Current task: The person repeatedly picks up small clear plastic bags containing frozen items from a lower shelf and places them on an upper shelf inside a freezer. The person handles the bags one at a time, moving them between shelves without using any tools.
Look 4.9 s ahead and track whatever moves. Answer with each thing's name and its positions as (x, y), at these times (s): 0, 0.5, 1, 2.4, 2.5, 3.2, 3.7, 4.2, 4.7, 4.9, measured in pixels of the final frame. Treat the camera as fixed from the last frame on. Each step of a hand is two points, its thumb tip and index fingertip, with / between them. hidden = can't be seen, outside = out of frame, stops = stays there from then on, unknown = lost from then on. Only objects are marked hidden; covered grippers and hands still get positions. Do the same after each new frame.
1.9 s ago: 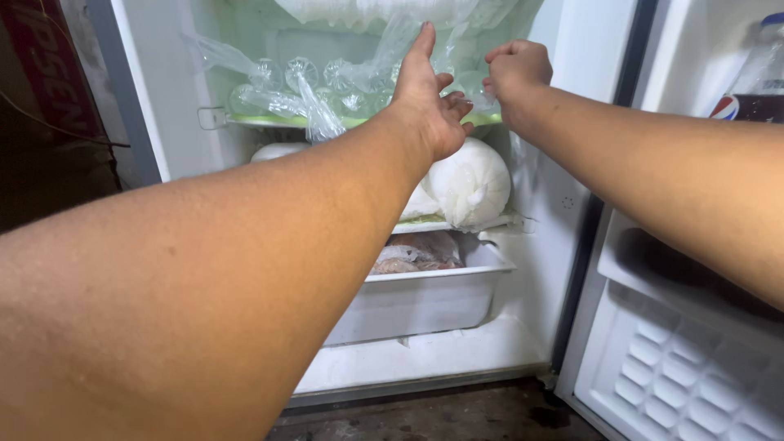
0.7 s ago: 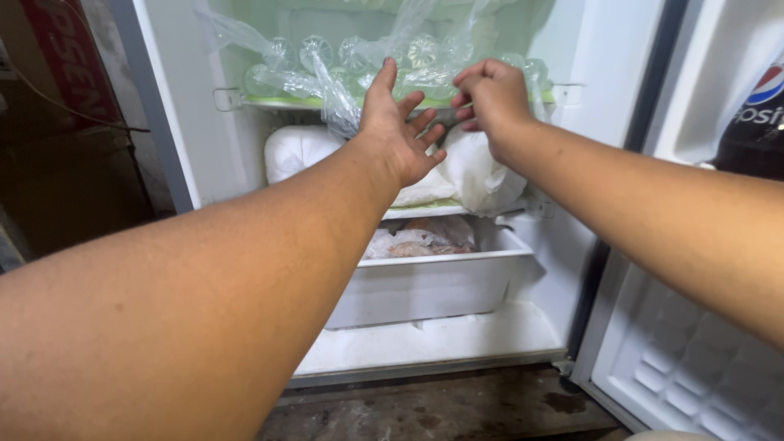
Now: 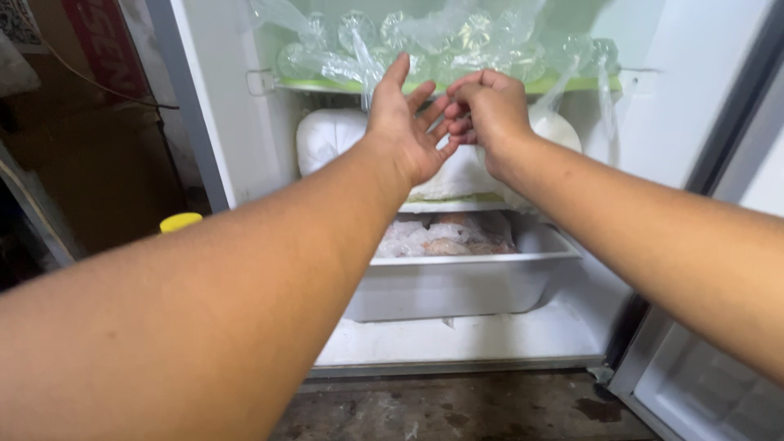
clear plastic tube bag of water: hidden hidden hidden hidden hidden hidden (422, 59) (420, 55) (419, 35) (422, 49)
left hand: (402, 56)/(437, 80) (385, 43)/(419, 73) outside outside outside (393, 5)/(410, 64) (407, 40)/(416, 94) (408, 48)/(407, 103) (427, 64)/(422, 119) (410, 60)/(425, 87)
right hand: (460, 94)/(453, 91) (441, 80)/(434, 80) outside/(422, 1) outside outside/(462, 5) (439, 80)/(437, 101) (430, 114)/(434, 139) (423, 76)/(423, 92) outside/(400, 28) outside/(429, 37)

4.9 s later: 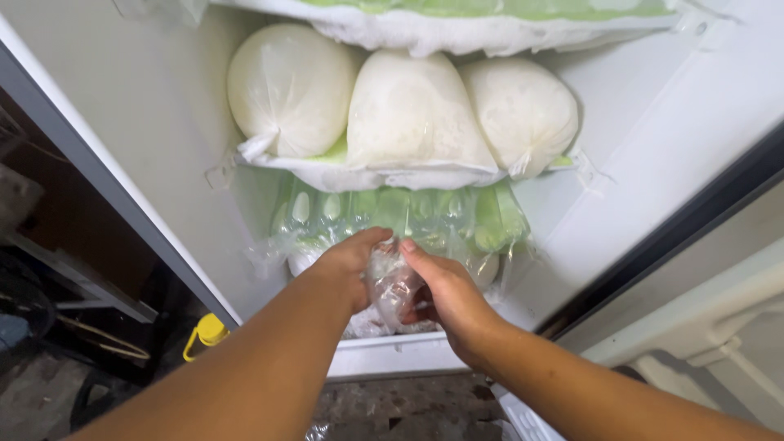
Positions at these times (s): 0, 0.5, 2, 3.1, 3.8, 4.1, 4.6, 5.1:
clear plastic tube bag of water: (393, 267) (370, 249) outside outside outside outside outside outside
left hand: (385, 228)/(397, 235) (351, 247)/(363, 258) outside outside outside outside outside outside
right hand: (412, 245)/(398, 278) (413, 248)/(413, 267) outside outside outside outside outside outside

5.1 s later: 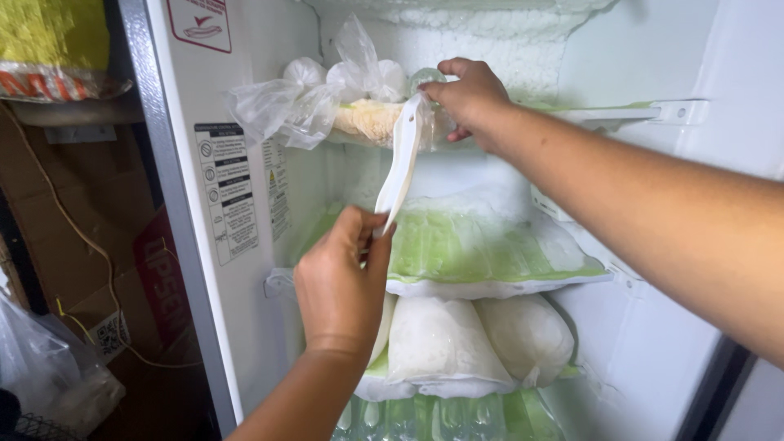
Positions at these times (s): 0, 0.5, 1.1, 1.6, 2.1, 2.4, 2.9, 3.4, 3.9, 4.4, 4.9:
white plastic ice scraper: (399, 165) (392, 213) (407, 258) (411, 258) (409, 261) (400, 258) (409, 253) stops
clear plastic tube bag of water: (321, 248) (321, 248) (321, 248) (317, 254) (321, 251) (320, 247) (319, 248) (355, 268) (374, 276) (413, 267) (492, 228)
left hand: (387, 228)/(377, 228) (370, 266)/(361, 267) (393, 293)/(396, 274) (341, 291)/(327, 263) (318, 281)/(313, 260) (308, 275)/(303, 269) (303, 273)/(299, 270) (362, 287)/(369, 286) (374, 258)/(358, 270) (399, 234)/(401, 249) (465, 192)/(472, 206)
right hand: (424, 88)/(441, 70) (436, 163)/(442, 153) (407, 259)/(406, 258) (406, 255)/(411, 254) (403, 249)/(412, 246) (384, 257)/(387, 252) (375, 274)/(375, 275) (378, 246)/(376, 279) (386, 255)/(373, 271) (421, 254)/(413, 260) (480, 220)/(488, 220)

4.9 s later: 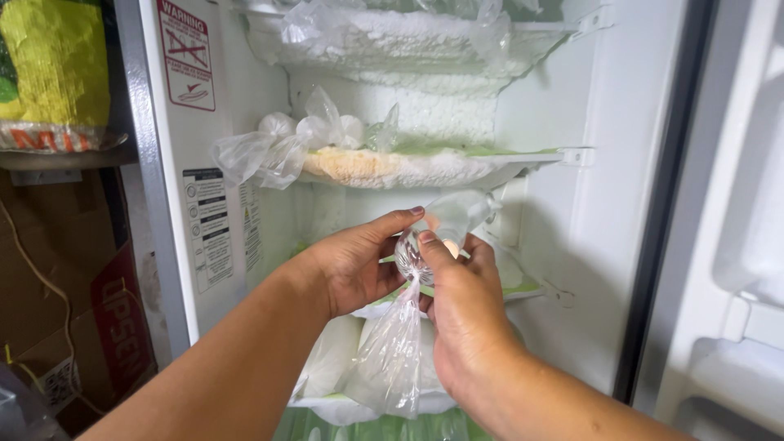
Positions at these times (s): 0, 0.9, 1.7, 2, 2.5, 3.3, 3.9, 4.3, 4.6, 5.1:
clear plastic tube bag of water: (439, 236) (428, 141) (426, 137) (422, 141) (417, 143) stops
left hand: (417, 211)/(426, 224) (412, 125)/(412, 136) (385, 102)/(401, 124) (378, 100)/(411, 130) (385, 121)/(413, 152) (401, 260)/(421, 272) (425, 382)/(437, 396) (439, 436)/outside outside outside
right hand: (428, 229)/(437, 232) (434, 121)/(423, 136) (433, 119)/(451, 113) (418, 159)/(427, 136) (416, 180)/(424, 145) (434, 288)/(435, 262) (469, 407)/(470, 403) outside outside outside

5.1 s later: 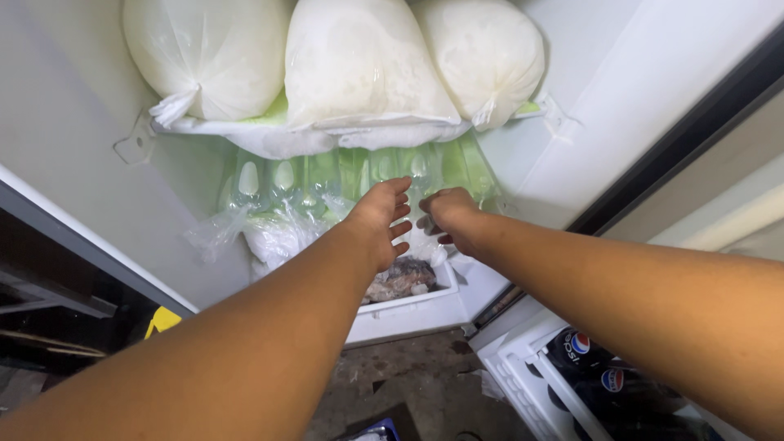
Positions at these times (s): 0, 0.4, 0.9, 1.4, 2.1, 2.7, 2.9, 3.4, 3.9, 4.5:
clear plastic tube bag of water: (420, 181) (419, 192) (410, 209) (403, 203) (421, 220) (474, 30) outside outside hidden hidden
left hand: (407, 179)/(404, 197) (403, 183)/(392, 196) (414, 207)/(396, 224) (399, 224)/(379, 211) (367, 238)/(382, 212) (320, 41)/(387, 39) outside unknown
right hand: (420, 202)/(420, 208) (412, 206)/(413, 219) (398, 252)/(390, 263) (426, 219)/(439, 240) (437, 221)/(437, 220) (509, 19)/(494, 33) outside unknown

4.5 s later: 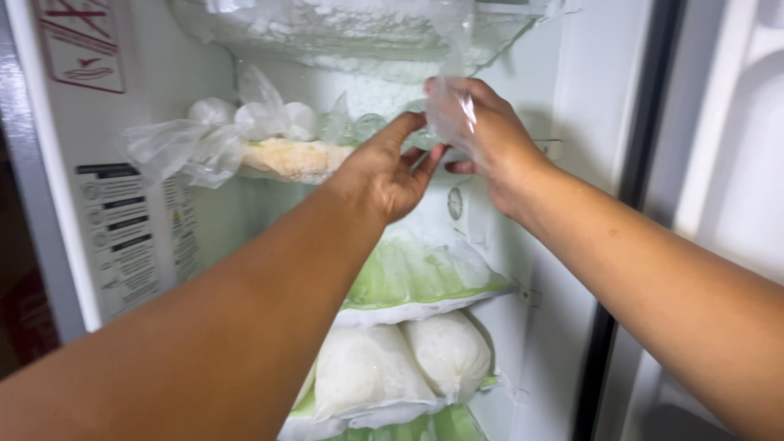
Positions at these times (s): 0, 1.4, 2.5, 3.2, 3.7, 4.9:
left hand: (426, 115)/(431, 121) (387, 122)/(403, 153) (404, 325)/(425, 327) (410, 433)/outside outside outside
right hand: (439, 98)/(433, 95) (413, 132)/(427, 105) (432, 348)/(435, 340) outside outside outside

